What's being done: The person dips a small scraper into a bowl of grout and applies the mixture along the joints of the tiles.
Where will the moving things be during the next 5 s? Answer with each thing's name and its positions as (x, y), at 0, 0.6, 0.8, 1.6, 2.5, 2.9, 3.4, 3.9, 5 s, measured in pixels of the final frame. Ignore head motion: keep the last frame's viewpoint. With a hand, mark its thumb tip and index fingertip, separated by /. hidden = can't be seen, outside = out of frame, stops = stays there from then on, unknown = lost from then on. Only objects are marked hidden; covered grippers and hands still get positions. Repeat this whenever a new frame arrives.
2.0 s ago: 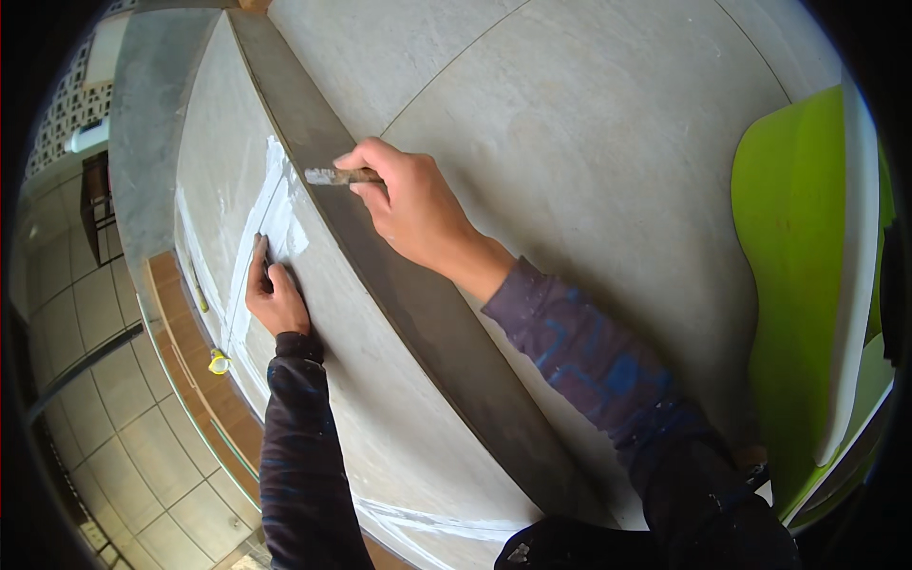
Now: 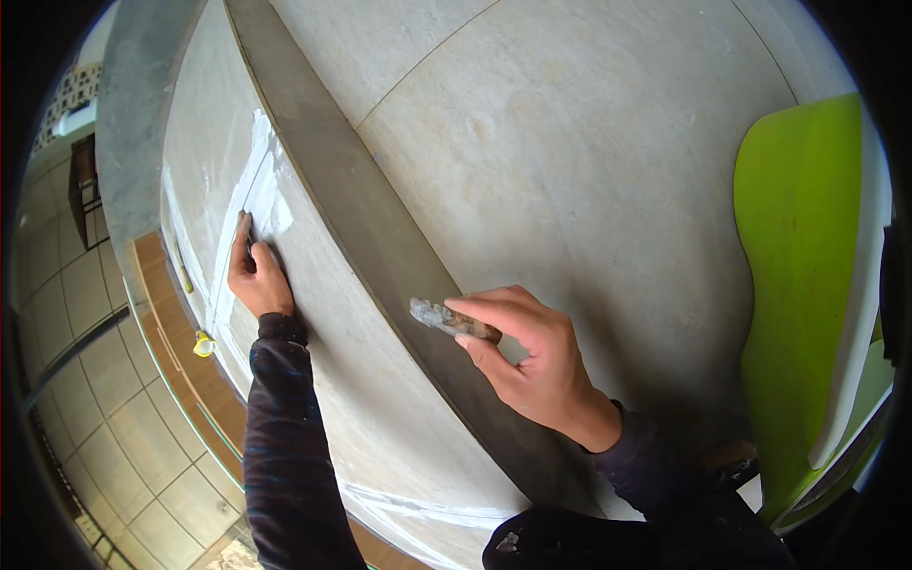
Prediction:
small grout scraper: (453, 321) (338, 122) (346, 195) (606, 438) (663, 467) (719, 513) (748, 492) (763, 488) (686, 562)
orange bowl of gray grout: hidden hidden hidden hidden (709, 482) (709, 482) (709, 482) (709, 482) (688, 551)
right hand: (461, 343)/(445, 308) (357, 141)/(351, 126) (370, 205)/(352, 188) (614, 445)/(611, 416) (683, 468)/(673, 457) (729, 512)/(713, 511) (758, 491)/(741, 491) (748, 494)/(735, 489) (696, 562)/(674, 563)

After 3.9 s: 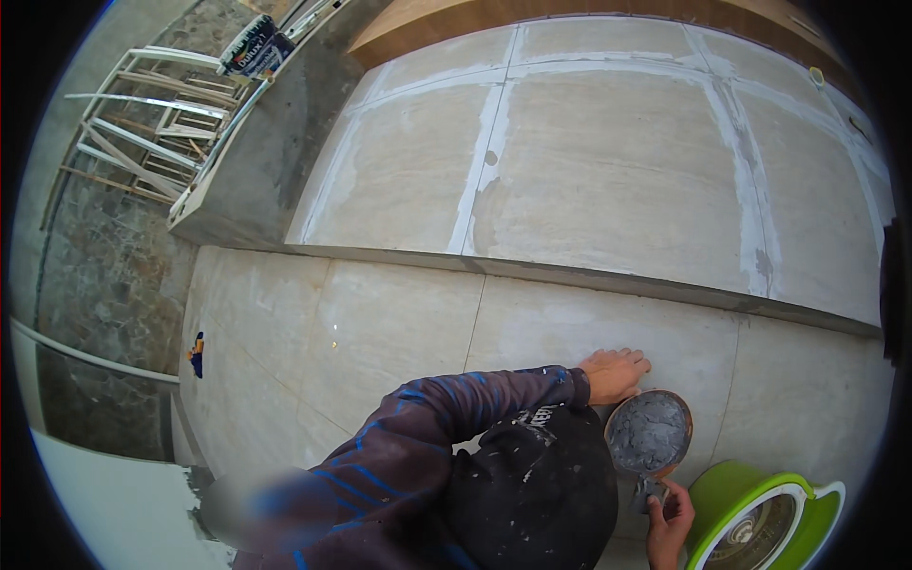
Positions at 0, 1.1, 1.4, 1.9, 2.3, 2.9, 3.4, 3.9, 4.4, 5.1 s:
small grout scraper: (648, 496) (664, 422) (508, 343) (459, 356) (445, 318) (426, 316) (424, 303) (451, 306) (487, 293) (494, 304)
orange bowl of gray grout: (648, 435) (599, 408) (479, 373) (440, 354) (448, 357) (376, 325) (339, 317) stops
left hand: (640, 388)/(637, 378) (577, 353)/(594, 343) (449, 333)/(476, 317) (419, 322)/(445, 317) (438, 330)/(463, 327) (350, 293)/(369, 291) (323, 285)/(341, 286) (341, 287)/(359, 296) (333, 283)/(350, 291) (333, 283)/(351, 290)
right hand: (641, 480)/(651, 464) (660, 435)/(674, 407) (520, 363)/(514, 338) (464, 359)/(461, 348) (445, 319)/(452, 311) (436, 311)/(440, 300) (427, 303)/(432, 304) (444, 313)/(451, 315) (481, 291)/(480, 302) (485, 305)/(496, 307)

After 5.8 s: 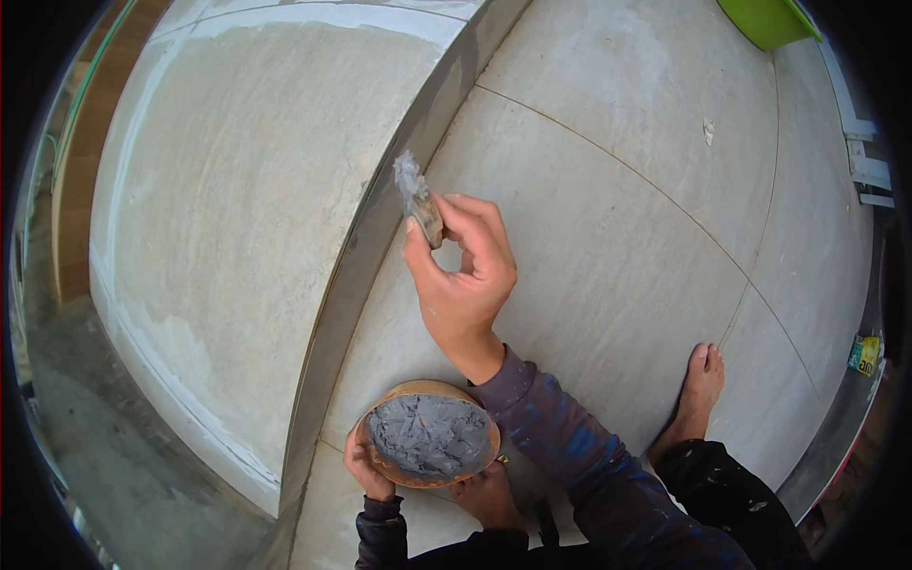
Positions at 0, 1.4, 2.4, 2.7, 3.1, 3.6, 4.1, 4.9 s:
small grout scraper: (418, 199) (369, 297) (380, 282) (402, 181) (392, 192) (414, 164) (457, 113) (381, 273)
right hand: (409, 233)/(418, 191) (382, 305)/(374, 276) (393, 278)/(392, 240) (396, 211)/(405, 172) (390, 224)/(405, 176) (412, 203)/(420, 162) (448, 135)/(457, 103) (395, 284)/(383, 257)

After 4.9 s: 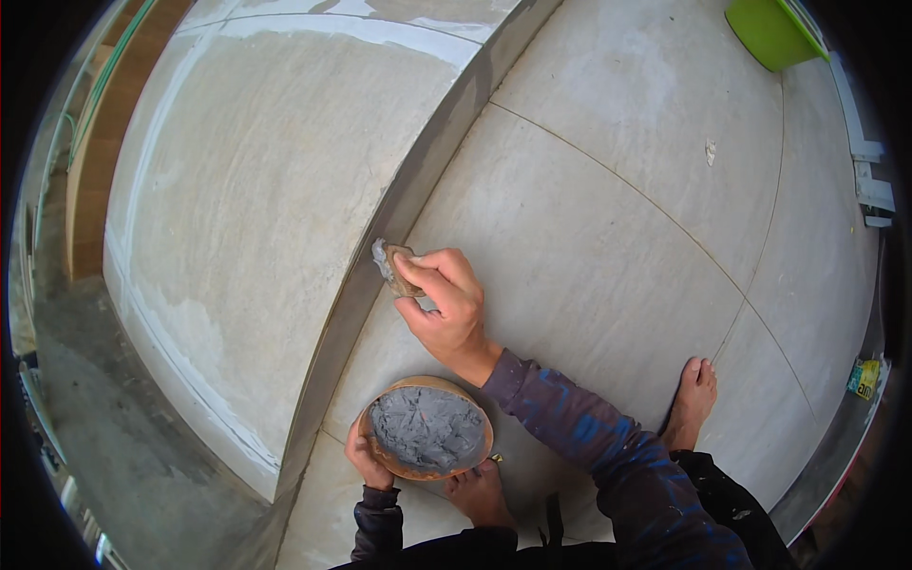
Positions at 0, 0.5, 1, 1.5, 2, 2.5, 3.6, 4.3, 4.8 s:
small grout scraper: (396, 269) (393, 250) (469, 406) (455, 425) (452, 256) (439, 228) (383, 343) (370, 345) (432, 216)
orange bowl of gray grout: (426, 429) (429, 428) (430, 424) (430, 422) (413, 426) (406, 440) stops
left hand: (354, 437)/(372, 406) (357, 437)/(372, 407) (357, 431)/(373, 398) (367, 429)/(373, 403) (352, 460)/(359, 428) (352, 471)/(358, 440) stops
right hand: (408, 281)/(399, 255) (425, 266)/(410, 232) (478, 418)/(462, 401) (471, 436)/(464, 428) (452, 274)/(456, 248) (437, 253)/(441, 216) (394, 361)/(386, 341) (389, 356)/(378, 333) (444, 236)/(433, 228)

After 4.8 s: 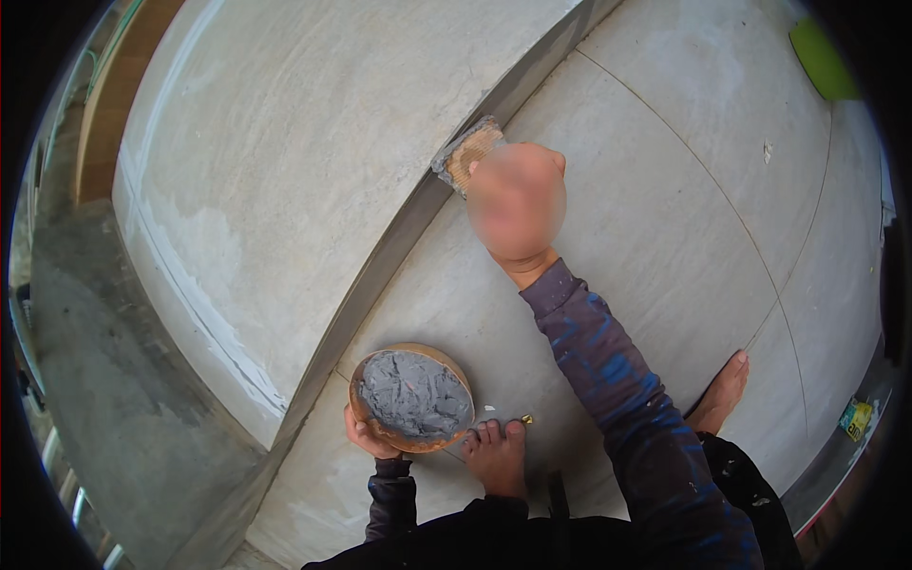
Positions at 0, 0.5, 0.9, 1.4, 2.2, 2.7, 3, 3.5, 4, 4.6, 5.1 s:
small grout scraper: (467, 154) (478, 177) (438, 224) (428, 226) (469, 190) (507, 152) (460, 143) (516, 130) (397, 266) (511, 56) (453, 248)
orange bowl of gray grout: (412, 398) (407, 399) (406, 398) (406, 398) (402, 394) (406, 395) (408, 396) (400, 395) (403, 396) (422, 389) (426, 386)
left hand: (353, 427)/(364, 395) (349, 426)/(359, 394) (350, 424)/(362, 392) (352, 423)/(361, 390) (349, 422)/(356, 390) (352, 424)/(362, 389) (352, 423)/(364, 391) (348, 423)/(358, 390) (349, 420)/(362, 386) (361, 423)/(372, 386) (363, 416)/(375, 380)
right hand: (479, 178)/(468, 166) (463, 212)/(472, 180) (433, 247)/(443, 211) (435, 245)/(439, 205) (469, 215)/(476, 180) (508, 177)/(514, 157) (456, 169)/(468, 139) (503, 162)/(525, 129) (423, 287)/(412, 248) (520, 54)/(512, 28) (460, 263)/(448, 236)

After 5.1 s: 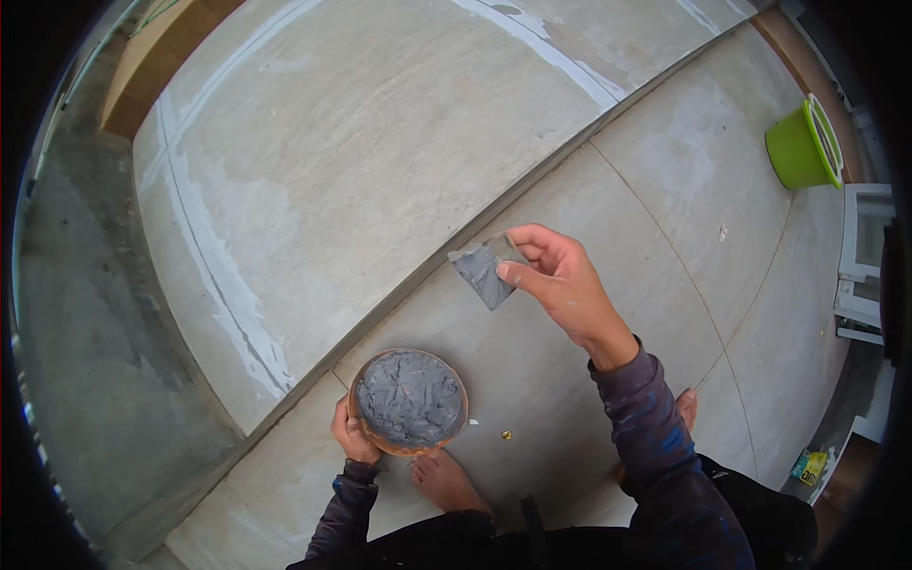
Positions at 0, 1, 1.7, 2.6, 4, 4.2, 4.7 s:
small grout scraper: (486, 269) (456, 400) (467, 329) (481, 267) (410, 290) (450, 274) (458, 259)
orange bowl of gray grout: (409, 402) (419, 396) (408, 398) (398, 403) (388, 408) stops
left hand: (349, 420)/(357, 392) (354, 399)/(372, 366) (346, 408)/(359, 380) (344, 418)/(346, 381) (341, 419)/(342, 386) stops
right hand: (490, 280)/(482, 261) (461, 407)/(458, 383) (470, 340)/(472, 317) (460, 284)/(480, 268) (419, 308)/(426, 291) (439, 295)/(454, 280) (441, 283)/(463, 268)

